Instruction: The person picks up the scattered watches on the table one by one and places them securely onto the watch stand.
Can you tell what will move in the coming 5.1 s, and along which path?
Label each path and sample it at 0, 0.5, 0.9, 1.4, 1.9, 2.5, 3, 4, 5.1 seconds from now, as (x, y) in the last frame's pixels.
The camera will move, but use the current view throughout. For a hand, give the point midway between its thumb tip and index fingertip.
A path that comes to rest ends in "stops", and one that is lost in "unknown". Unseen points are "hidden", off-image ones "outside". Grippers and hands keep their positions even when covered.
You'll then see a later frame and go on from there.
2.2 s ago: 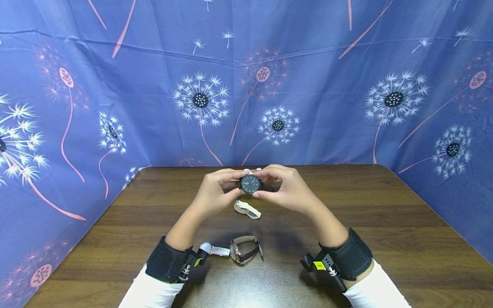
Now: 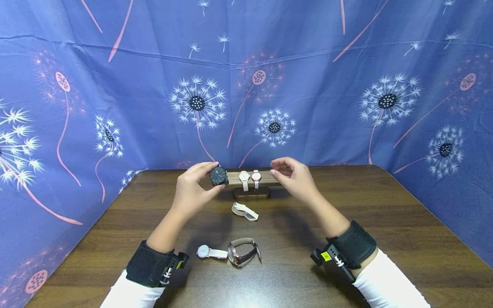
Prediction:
black watch: (219, 176) (205, 175) (201, 178) (207, 179) (215, 179) (220, 178) (226, 179) (232, 178) (232, 179)
left hand: (225, 175) (210, 175) (205, 179) (212, 180) (221, 181) (225, 180) (232, 181) (238, 180) (229, 179)
right hand: (277, 169) (292, 174) (294, 178) (293, 178) (292, 177) (292, 177) (292, 177) (292, 177) (286, 176)

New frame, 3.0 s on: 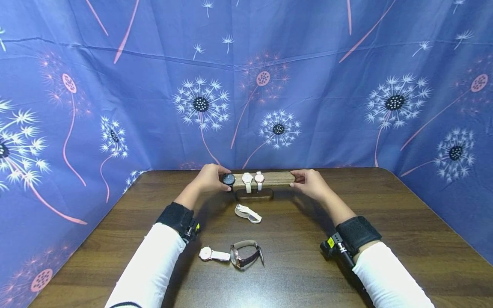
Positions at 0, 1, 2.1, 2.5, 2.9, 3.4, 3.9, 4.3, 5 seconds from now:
cream watch: (248, 213) (248, 213) (248, 213) (248, 213) (248, 213) (247, 213) (249, 211) (249, 201) (252, 195)
left hand: (235, 182) (241, 181) (233, 180) (225, 189) (222, 197) (226, 198) (234, 199) (255, 201) (257, 197)
right hand: (296, 179) (296, 179) (290, 178) (271, 197) (260, 213) (259, 218) (257, 206) (259, 196) (260, 185)

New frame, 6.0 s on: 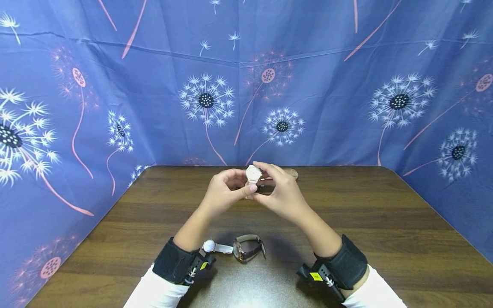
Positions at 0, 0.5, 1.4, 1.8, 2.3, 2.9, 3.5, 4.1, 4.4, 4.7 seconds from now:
cream watch: (253, 178) (253, 181) (275, 178) (293, 179) (307, 185) (302, 179) (299, 177) (298, 177) (297, 177) (292, 176)
left hand: (257, 183) (257, 187) (236, 183) (224, 182) (222, 176) (226, 179) stops
right hand: (256, 181) (258, 182) (279, 177) (297, 179) (312, 186) (308, 180) (303, 177) (302, 177) (300, 176) (295, 175)

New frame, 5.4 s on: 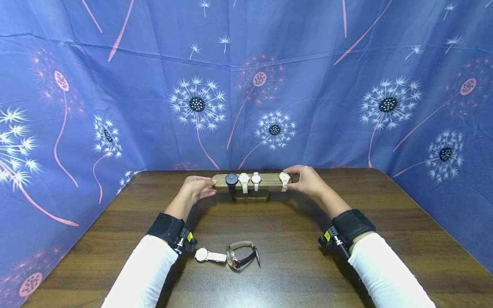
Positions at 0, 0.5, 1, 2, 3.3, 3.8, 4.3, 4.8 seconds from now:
cream watch: (284, 179) (283, 180) (280, 179) (273, 180) (267, 180) stops
left hand: (218, 182) (218, 182) (218, 182) (218, 182) (218, 183) (217, 182) (207, 187) (205, 201)
right hand: (288, 181) (287, 182) (283, 182) (275, 182) (269, 182) (270, 181) (277, 186) (278, 198)

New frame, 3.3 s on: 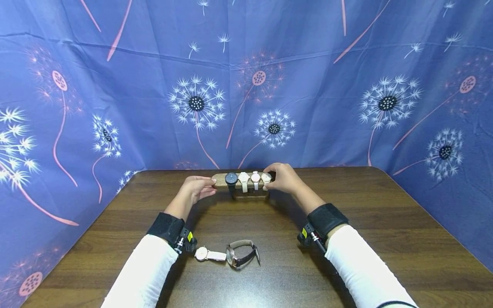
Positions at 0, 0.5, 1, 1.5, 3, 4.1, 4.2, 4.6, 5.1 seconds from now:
white watch with rose-gold rim: (208, 255) (208, 255) (208, 255) (208, 255) (209, 250) (243, 197) (244, 198) (245, 191) (249, 184)
left hand: (218, 182) (217, 182) (207, 186) (205, 200) (205, 253) (248, 198) (250, 197) (250, 190) (256, 183)
right hand: (268, 181) (269, 180) (277, 185) (278, 197) (273, 208) (260, 204) (261, 205) (261, 201) (260, 196)

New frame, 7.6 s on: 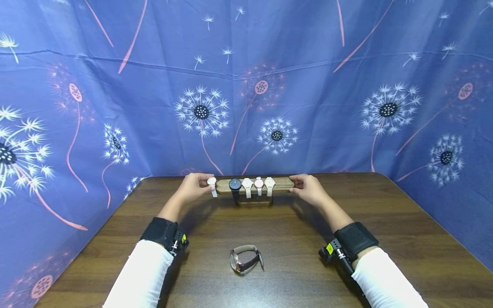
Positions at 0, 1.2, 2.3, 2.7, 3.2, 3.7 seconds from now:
white watch with rose-gold rim: (212, 185) (219, 186) (223, 186) stops
left hand: (217, 183) (225, 187) (230, 187) (230, 186) (223, 187) (224, 198)
right hand: (295, 185) (295, 184) (294, 184) (294, 183) (282, 187) (264, 216)

